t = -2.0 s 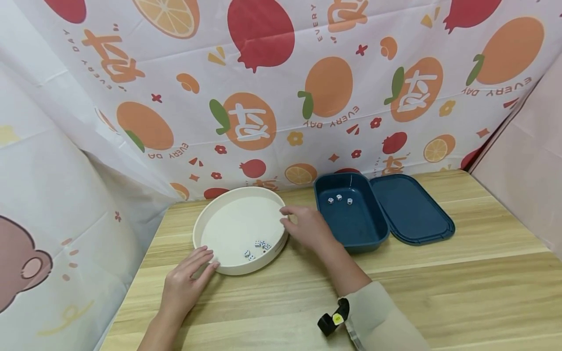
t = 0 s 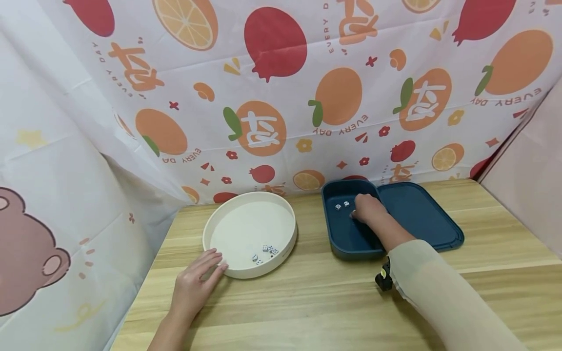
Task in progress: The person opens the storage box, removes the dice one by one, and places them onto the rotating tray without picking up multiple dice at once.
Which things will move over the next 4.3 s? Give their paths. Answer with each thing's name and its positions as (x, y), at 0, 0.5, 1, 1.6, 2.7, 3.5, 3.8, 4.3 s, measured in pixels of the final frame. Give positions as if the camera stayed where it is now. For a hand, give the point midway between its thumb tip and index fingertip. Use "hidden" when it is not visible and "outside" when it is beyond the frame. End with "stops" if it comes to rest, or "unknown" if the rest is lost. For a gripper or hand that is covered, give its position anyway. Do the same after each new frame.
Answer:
small white die: (353, 214) (326, 211) (293, 207) (266, 236) (270, 243) stops
right hand: (340, 214) (333, 208) (277, 211) (249, 239) (264, 218) (334, 204) (335, 209) (333, 209)

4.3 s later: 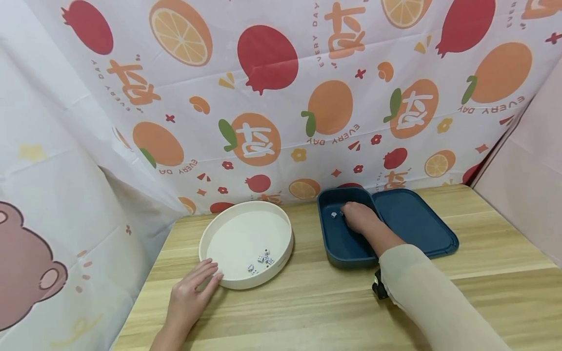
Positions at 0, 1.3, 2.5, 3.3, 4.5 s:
small white die: hidden hidden (308, 207) (270, 250) (269, 251)
right hand: (329, 216) (327, 216) (292, 210) (249, 252) (249, 252)

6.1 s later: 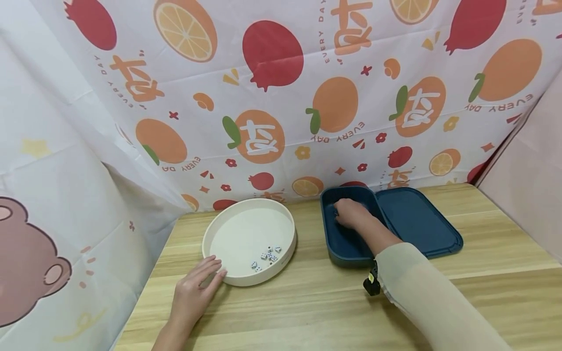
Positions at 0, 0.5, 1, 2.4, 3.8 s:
right hand: (321, 215) (325, 221) (325, 223) (254, 235) (242, 254)

